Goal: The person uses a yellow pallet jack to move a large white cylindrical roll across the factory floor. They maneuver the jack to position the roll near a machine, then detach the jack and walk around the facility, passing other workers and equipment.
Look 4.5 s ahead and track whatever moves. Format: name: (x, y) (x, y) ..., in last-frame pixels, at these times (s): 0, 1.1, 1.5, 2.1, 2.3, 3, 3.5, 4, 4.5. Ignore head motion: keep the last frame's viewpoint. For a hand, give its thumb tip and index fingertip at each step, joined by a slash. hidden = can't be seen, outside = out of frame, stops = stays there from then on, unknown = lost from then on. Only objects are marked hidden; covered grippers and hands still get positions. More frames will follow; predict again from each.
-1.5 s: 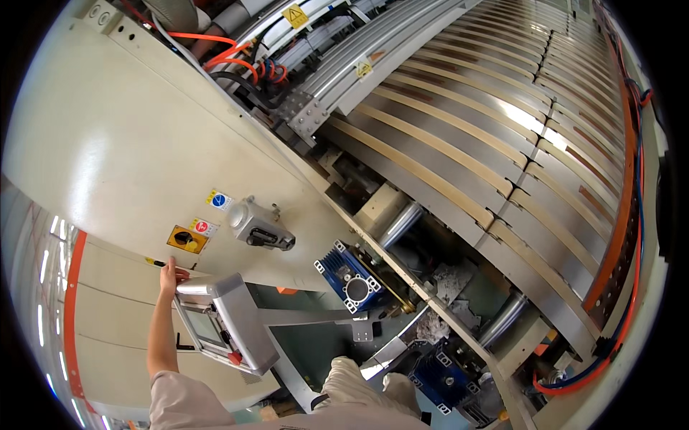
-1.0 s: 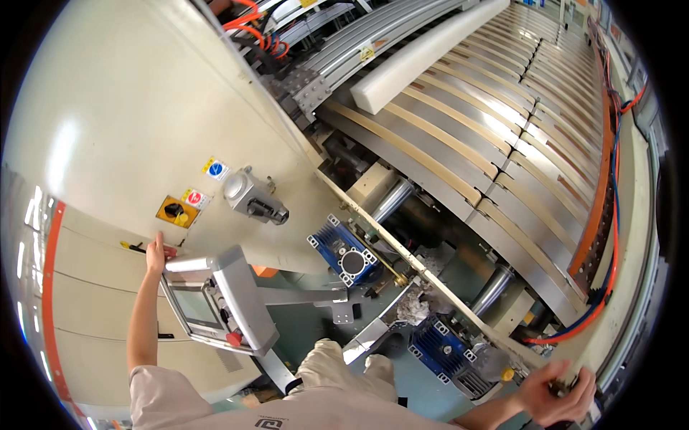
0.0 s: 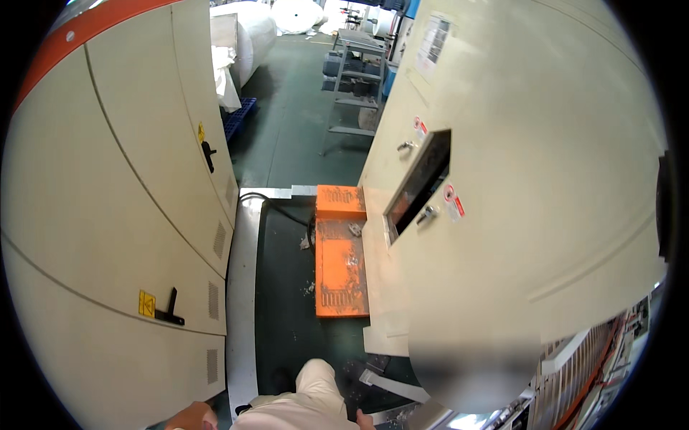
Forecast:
left hand: (218, 419)/(216, 418) (245, 171)/(246, 172) (272, 99)/(272, 100) (265, 101)/(264, 102) (264, 87)/(262, 88) (273, 64)/(273, 64) (278, 44)/(277, 46) (278, 43)/(278, 43) (280, 35)/(280, 36)
right hand: (357, 410)/(354, 412) (328, 175)/(329, 180) (319, 155)/(319, 159) (317, 80)/(317, 82) (316, 81)/(316, 83) (313, 62)/(313, 62) (308, 45)/(308, 46) (307, 42)/(307, 42) (298, 27)/(298, 28)

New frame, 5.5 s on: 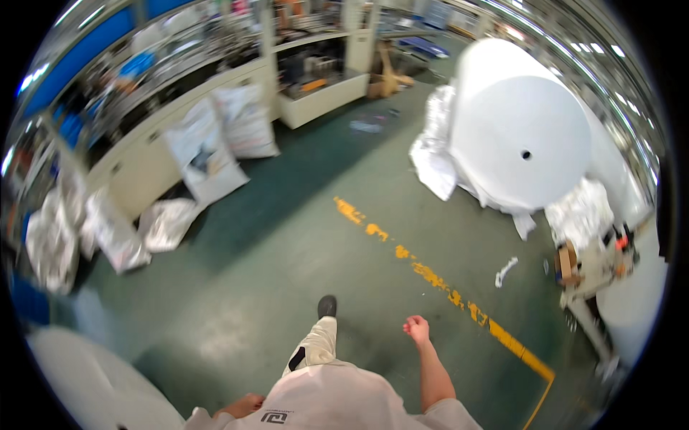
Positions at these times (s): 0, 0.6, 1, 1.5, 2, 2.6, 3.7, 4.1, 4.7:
yellow pallet jack: hidden hidden hidden hidden hidden (461, 45) (461, 45) (499, 61) (508, 51)
left hand: (264, 394)/(265, 398) (350, 161)/(350, 164) (351, 159)/(352, 161) (389, 69)/(387, 71) (394, 75)/(395, 75) (427, 47)/(426, 49) (451, 45)/(452, 45) (479, 54)/(479, 55) (516, 54)/(517, 56)
right hand: (409, 319)/(407, 320) (414, 279)/(414, 282) (440, 129)/(440, 131) (498, 60)/(502, 55) unknown

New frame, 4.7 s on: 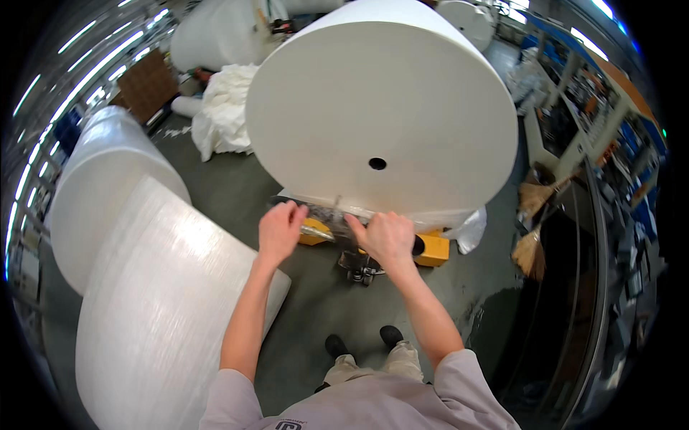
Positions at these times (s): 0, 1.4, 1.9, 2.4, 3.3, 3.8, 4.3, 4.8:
yellow pallet jack: (364, 245) (391, 221) (407, 203) (395, 203) (378, 183) (379, 180) (372, 171) (372, 176)
large white paper roll: (379, 118) (397, 117) (403, 109) (398, 112) (388, 111) (386, 110) (375, 108) (383, 107)
left hand: (299, 210)/(295, 215) (305, 118)/(302, 120) (313, 101)/(308, 106) (314, 107)/(308, 105) (329, 111)/(326, 113) (324, 115)/(321, 118) (326, 116)/(320, 122) (342, 114)/(333, 118)
right hand: (354, 217)/(383, 229) (396, 149)/(400, 143) (403, 126)/(408, 122) (400, 128)/(404, 122) (389, 128)/(392, 124) (380, 128)/(382, 124) (510, 136)/(513, 114) (398, 126)/(408, 120)

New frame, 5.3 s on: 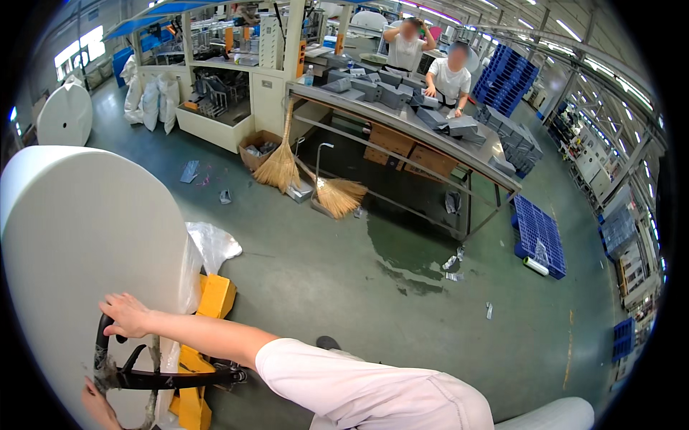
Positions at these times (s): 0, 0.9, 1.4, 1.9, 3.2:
yellow pallet jack: (200, 363) (124, 328) (125, 346) (124, 344) (130, 337)
large white paper roll: (95, 274) (46, 237) (46, 253) (49, 253) (59, 261)
left hand: (86, 379)/(93, 392) (36, 312)/(44, 335) (36, 313)/(39, 325) (39, 311)/(41, 318) (43, 311)/(41, 310)
right hand: (112, 335)/(109, 313) (53, 270)/(58, 253) (56, 286)/(59, 263) (59, 290)/(63, 269) (80, 289)/(67, 266)

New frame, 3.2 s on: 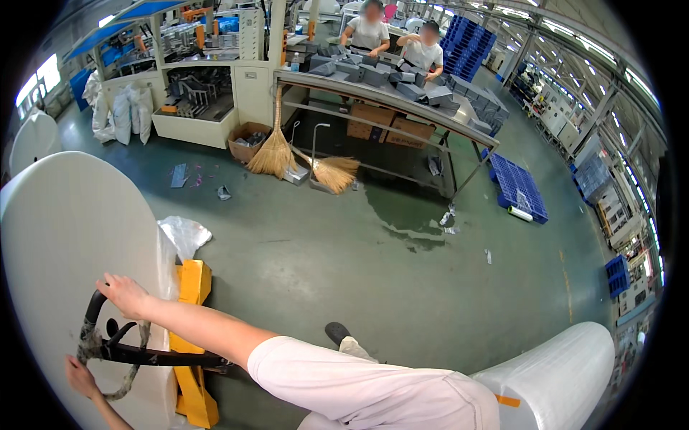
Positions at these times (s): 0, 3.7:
right hand: (125, 305)/(102, 280) (317, 248)/(319, 250)

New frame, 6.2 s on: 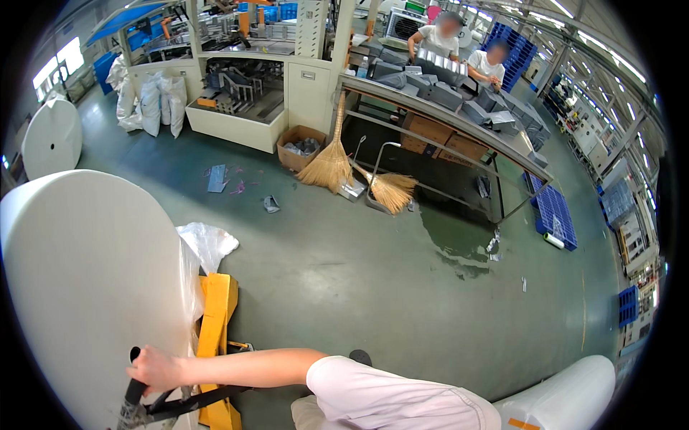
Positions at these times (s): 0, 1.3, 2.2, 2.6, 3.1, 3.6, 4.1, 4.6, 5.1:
yellow pallet jack: (215, 353) (183, 411) (184, 353) (169, 398) (147, 365) (81, 364) (102, 383) (100, 368) (114, 359)
large white paper roll: (95, 290) (92, 392) (92, 392) (92, 392) (64, 325) hidden hidden hidden (46, 314)
left hand: (114, 429)/(106, 427) outside outside outside (64, 364)/(70, 366) (50, 321)/(51, 322) (46, 310)/(50, 318) (52, 300)/(55, 307) (51, 311)/(54, 315)
right hand: (152, 392)/(145, 373) outside/(354, 426) (367, 420)/(365, 419) outside/(276, 429) (89, 307)/(91, 303) (82, 302)/(78, 299) (86, 283)/(83, 282) (92, 274)/(88, 271) (82, 279)/(81, 278)

